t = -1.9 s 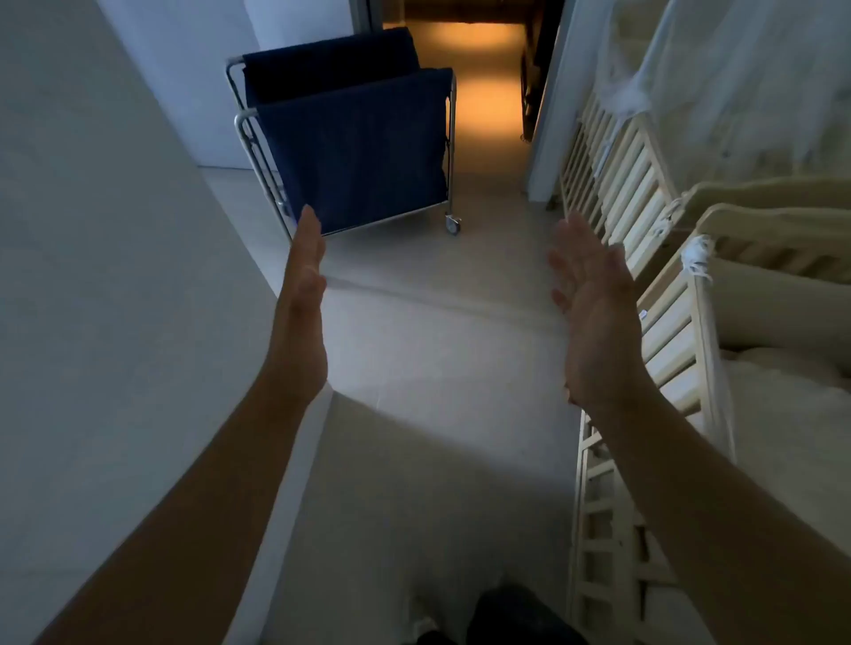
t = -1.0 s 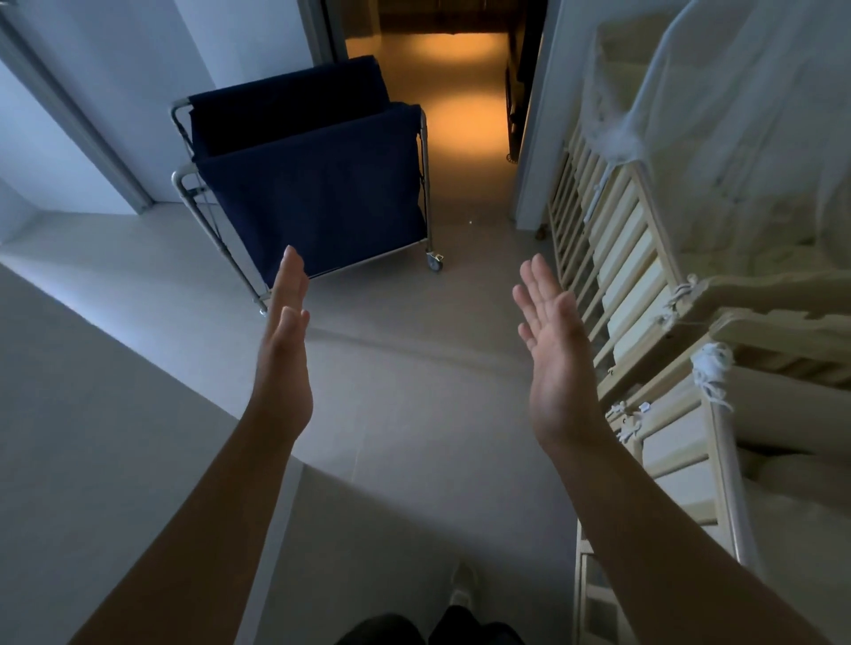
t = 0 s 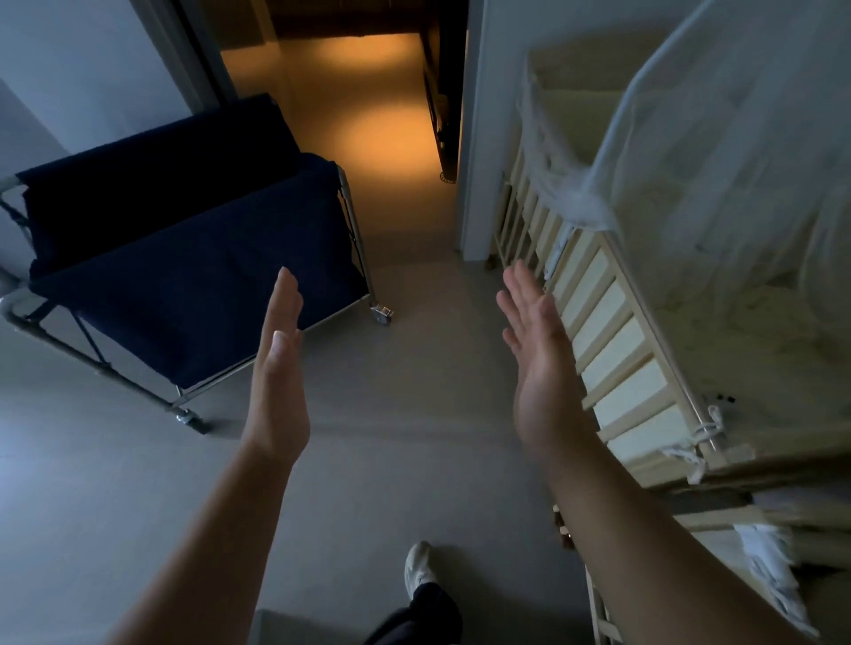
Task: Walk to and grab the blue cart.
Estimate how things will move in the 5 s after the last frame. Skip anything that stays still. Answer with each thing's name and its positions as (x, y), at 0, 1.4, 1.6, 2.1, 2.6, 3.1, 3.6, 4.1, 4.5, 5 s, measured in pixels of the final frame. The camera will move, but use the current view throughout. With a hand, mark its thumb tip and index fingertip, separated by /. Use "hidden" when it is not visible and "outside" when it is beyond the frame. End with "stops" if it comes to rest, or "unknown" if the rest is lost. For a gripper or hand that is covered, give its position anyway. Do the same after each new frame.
left hand: (280, 325)/(289, 268) (369, 31)/(359, 22) (367, 20)/(361, 5) outside outside outside outside outside/(224, 12) outside/(247, 20) outside/(264, 14)
right hand: (541, 293)/(508, 251) (487, 8)/(472, 15) outside/(463, 4) outside outside outside outside outside outside outside

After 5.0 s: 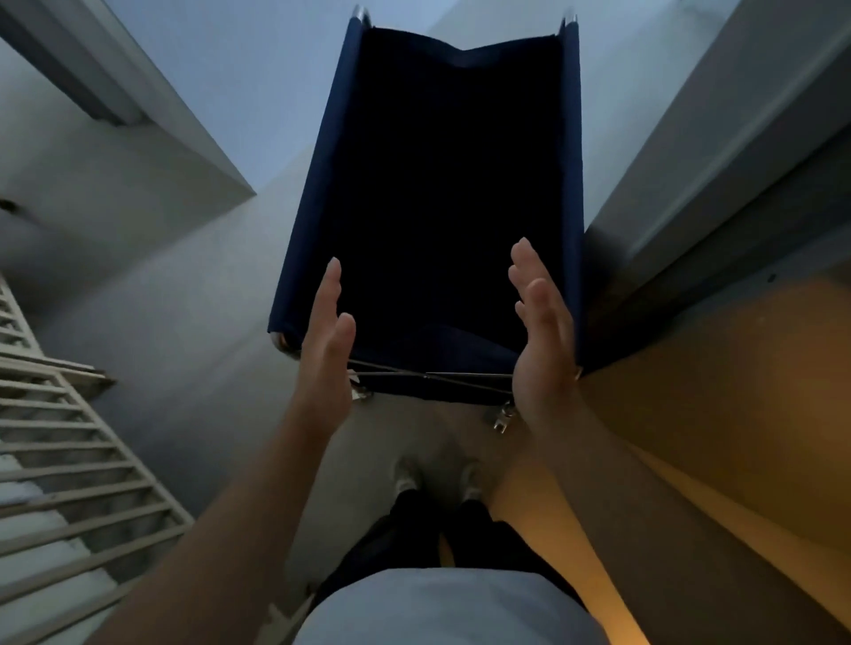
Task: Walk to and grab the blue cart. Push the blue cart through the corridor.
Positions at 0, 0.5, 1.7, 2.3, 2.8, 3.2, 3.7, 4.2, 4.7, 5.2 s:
left hand: (348, 306)/(338, 263) (342, 344)/(323, 305) (333, 307)/(310, 273) (328, 260)/(304, 222) (328, 218)/(302, 184) (331, 178)/(305, 144) (339, 135)/(316, 105) (348, 91)/(332, 66) (358, 58)/(344, 38) (376, 44)/(366, 21)
right hand: (531, 286)/(517, 245) (503, 367)/(535, 331) (507, 327)/(533, 307) (488, 280)/(521, 253) (480, 238)/(516, 219) (475, 197)/(509, 183) (475, 154)/(506, 143) (473, 119)/(506, 109) (474, 93)/(504, 86) (488, 79)/(516, 75)

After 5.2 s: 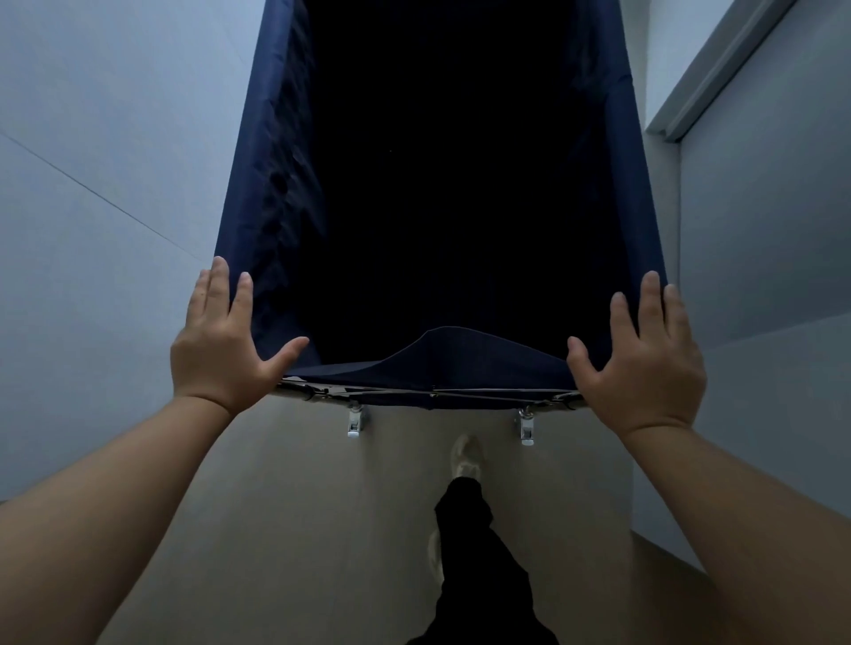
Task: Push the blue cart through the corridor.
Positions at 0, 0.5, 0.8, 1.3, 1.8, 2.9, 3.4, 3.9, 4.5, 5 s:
left hand: (301, 332)/(246, 277) (323, 255)/(274, 210) (332, 215)/(291, 176) (348, 159)/(310, 124) (358, 101)/(321, 73) outside outside outside outside outside
right hand: (583, 332)/(627, 297) (583, 257)/(625, 226) (585, 217)/(625, 191) (590, 157)/(630, 130) (590, 104)/(629, 78) outside outside outside outside outside

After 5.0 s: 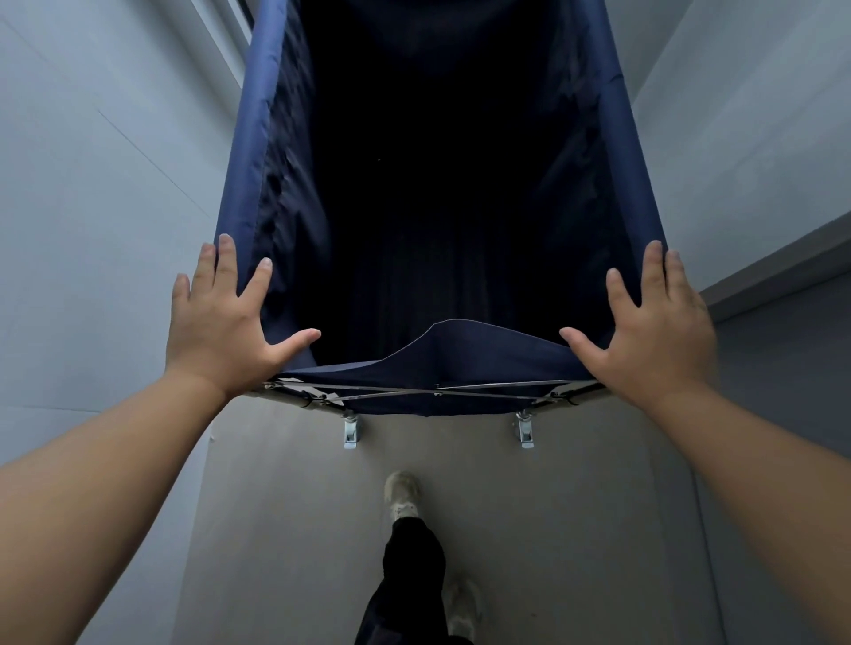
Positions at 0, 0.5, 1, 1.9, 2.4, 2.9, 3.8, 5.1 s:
left hand: (312, 327)/(260, 264) (320, 253)/(273, 210) (325, 172)/(283, 139) (327, 83)/(284, 60) (318, 37)/(278, 13) outside outside outside
right hand: (572, 325)/(621, 272) (557, 249)/(601, 209) (544, 172)/(589, 143) (525, 64)/(563, 45) (507, 21)/outside outside outside outside

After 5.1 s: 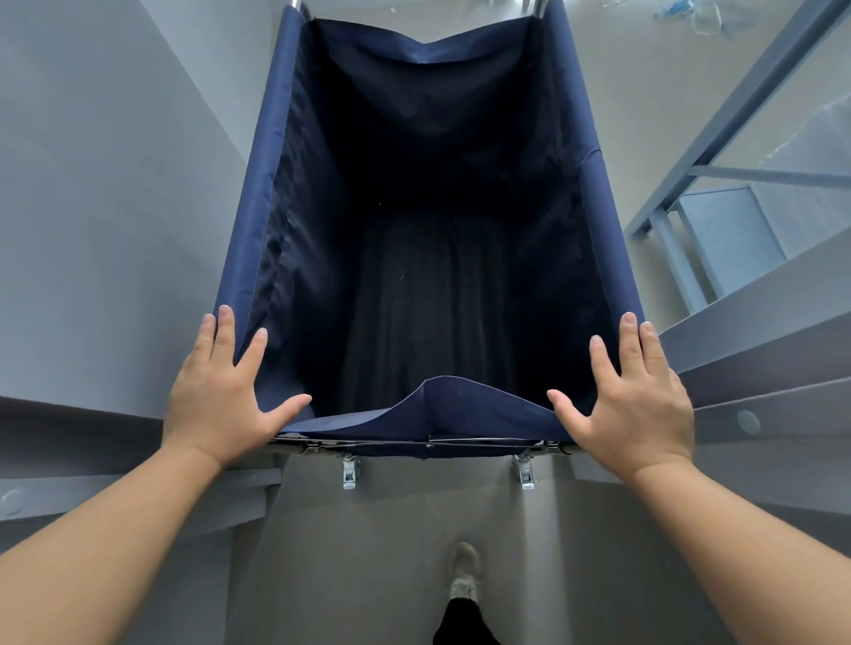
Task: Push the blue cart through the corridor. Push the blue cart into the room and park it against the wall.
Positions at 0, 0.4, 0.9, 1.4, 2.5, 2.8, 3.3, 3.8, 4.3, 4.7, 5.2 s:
left hand: (304, 392)/(260, 335) (310, 327)/(270, 281) (317, 256)/(282, 217) (323, 185)/(292, 150) (340, 79)/(312, 58) (357, 50)/(330, 37) outside outside outside outside outside
right hand: (561, 387)/(603, 344) (551, 323)/(590, 288) (540, 254)/(577, 226) (526, 180)/(563, 161) (512, 72)/(545, 61) (521, 45)/(552, 38) outside outside outside outside outside

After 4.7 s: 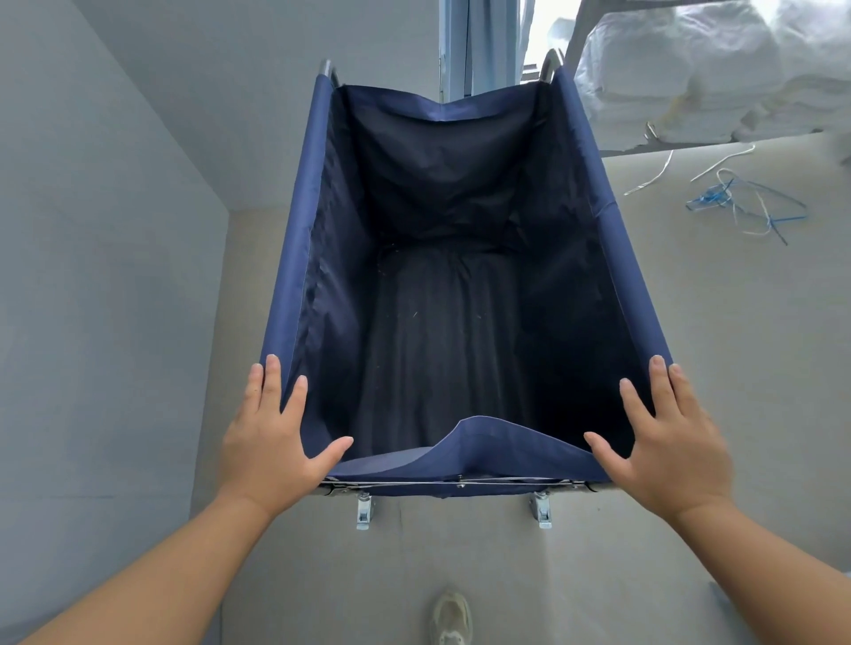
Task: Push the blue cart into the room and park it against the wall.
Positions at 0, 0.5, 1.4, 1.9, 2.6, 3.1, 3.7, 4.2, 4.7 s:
left hand: (345, 437)/(301, 389) (356, 388)/(306, 361) (494, 337)/(424, 337) (604, 306)/(525, 320) (666, 231)/(614, 209) (702, 187)/(647, 220) (770, 142)/(725, 199) (716, 115)/(669, 166) (647, 126)/(608, 157)
right hand: (594, 430)/(628, 389) (591, 382)/(623, 347) (687, 282)/(695, 254) (743, 247)/(738, 217) (771, 138)/(756, 133) (772, 76)/(745, 83) (762, 50)/(728, 43) (709, 26)/(675, 34) (632, 31)/(605, 23)

